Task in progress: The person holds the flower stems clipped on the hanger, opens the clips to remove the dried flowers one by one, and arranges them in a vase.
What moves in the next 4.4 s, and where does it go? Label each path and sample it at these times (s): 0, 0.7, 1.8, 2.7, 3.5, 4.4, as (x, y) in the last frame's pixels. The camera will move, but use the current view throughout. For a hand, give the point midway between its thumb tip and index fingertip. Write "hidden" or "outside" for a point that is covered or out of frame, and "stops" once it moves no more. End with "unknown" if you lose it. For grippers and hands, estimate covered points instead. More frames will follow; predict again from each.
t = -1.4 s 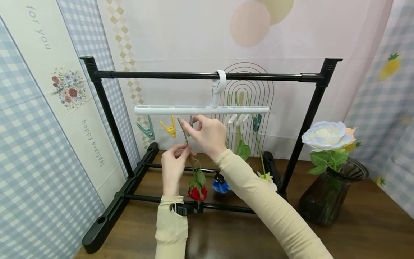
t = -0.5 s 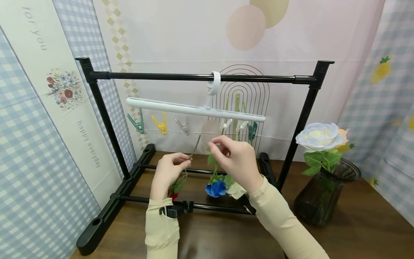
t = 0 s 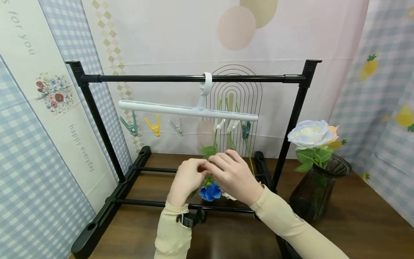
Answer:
red rose: (174, 191) (182, 186) (209, 171) (335, 102) (388, 96) (338, 111)
left hand: (213, 169) (227, 176) (227, 160) (250, 161) (308, 185) (317, 177)
right hand: (211, 166) (232, 176) (248, 176) (312, 159) (351, 146) (335, 156)

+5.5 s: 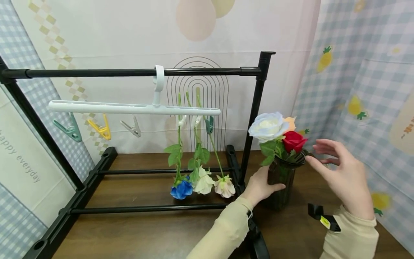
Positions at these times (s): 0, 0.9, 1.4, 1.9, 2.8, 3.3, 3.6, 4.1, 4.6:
blue rose: (182, 189) (182, 189) (182, 189) (182, 189) (181, 191) (189, 202) (186, 209) (175, 213) (158, 229)
pale blue clip hanger: (140, 109) (140, 109) (140, 109) (140, 109) (137, 112) (128, 114) (129, 117) (128, 115) (116, 118)
left hand: (280, 171) (250, 169) (207, 152) (184, 138) (183, 136) (182, 139) (183, 143) (176, 145) (169, 156)
right hand: (311, 149) (297, 156) (258, 181) (224, 181) (184, 125) (180, 126) (182, 129) (183, 129) (187, 137)

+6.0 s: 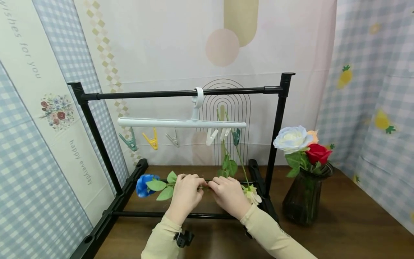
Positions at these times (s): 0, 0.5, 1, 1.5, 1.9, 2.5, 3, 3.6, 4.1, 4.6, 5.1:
blue rose: (148, 186) (152, 187) (170, 161) (191, 133) (235, 93) (316, 50) (358, 45) (352, 77) (343, 107) (337, 131) (337, 131)
left hand: (204, 186) (215, 189) (253, 215) (267, 225) (278, 212) (295, 191) (300, 180) (305, 183) (304, 182) (302, 184) (289, 181)
right hand: (210, 188) (216, 190) (236, 181) (252, 172) (276, 161) (317, 140) (328, 135) (326, 149) (331, 162) (344, 166) (328, 166)

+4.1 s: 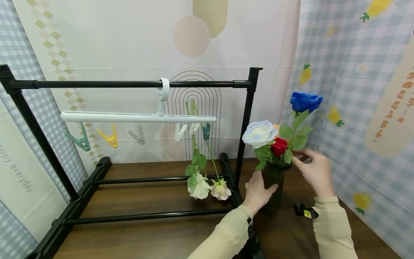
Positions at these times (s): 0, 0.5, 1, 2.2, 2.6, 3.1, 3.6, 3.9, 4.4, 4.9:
blue rose: (305, 103) (299, 125) stops
cream rose with leaves: (199, 187) (199, 187) (199, 187) (199, 187) (199, 187) (201, 187) (210, 202) (198, 200) (175, 198) (128, 201)
pale blue clip hanger: (143, 118) (143, 118) (143, 118) (143, 118) (143, 118) (146, 117) (150, 117) (152, 118) (154, 117) (159, 116)
white clip: (194, 129) (194, 129) (194, 129) (194, 129) (194, 129) (196, 129) (197, 133) (199, 133) (200, 135) (203, 132)
left hand: (271, 174) (269, 176) (258, 174) (194, 149) (194, 144) (198, 138) (202, 144) (202, 147) (190, 147) (180, 159)
right hand: (294, 154) (306, 158) (292, 159) (201, 146) (198, 136) (198, 131) (199, 130) (200, 131) (202, 133) (206, 141)

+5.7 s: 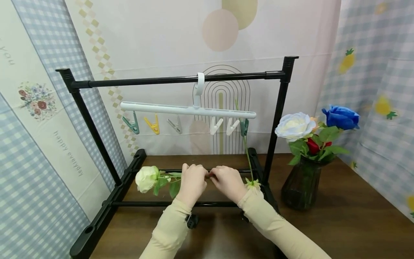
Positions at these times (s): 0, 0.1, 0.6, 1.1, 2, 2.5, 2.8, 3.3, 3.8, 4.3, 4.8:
cream rose with leaves: (148, 179) (148, 173) (152, 158) (168, 139) (253, 71) (385, 29) (392, 47) (344, 56) (334, 71) (311, 86) (309, 98)
left hand: (206, 178) (206, 179) (209, 179) (228, 173) (249, 167) (289, 186) (299, 182) (300, 172) (304, 169) stops
right hand: (211, 177) (211, 178) (213, 182) (220, 174) (276, 152) (339, 136) (340, 133) (324, 137) (317, 145) (314, 151) (329, 145)

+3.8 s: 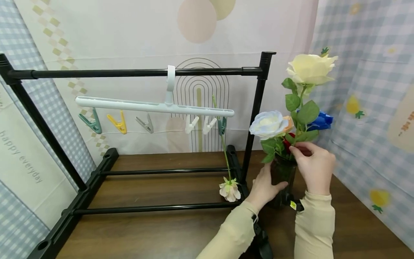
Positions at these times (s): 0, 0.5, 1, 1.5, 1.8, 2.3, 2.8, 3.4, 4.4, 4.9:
cream rose with leaves: (311, 70) (289, 85) (286, 98) stops
pale pink flower: (230, 190) (230, 190) (230, 190) (230, 190) (230, 190) (230, 190) (230, 190) (229, 195) (192, 188) (154, 177)
left hand: (280, 168) (280, 168) (280, 167) (280, 167) (277, 172) (237, 159) (222, 152) (227, 150) (213, 141) (203, 150)
right hand: (293, 145) (291, 151) (304, 145) (308, 145) (284, 150) (230, 151) (224, 127) (222, 121) (222, 119) (221, 123)

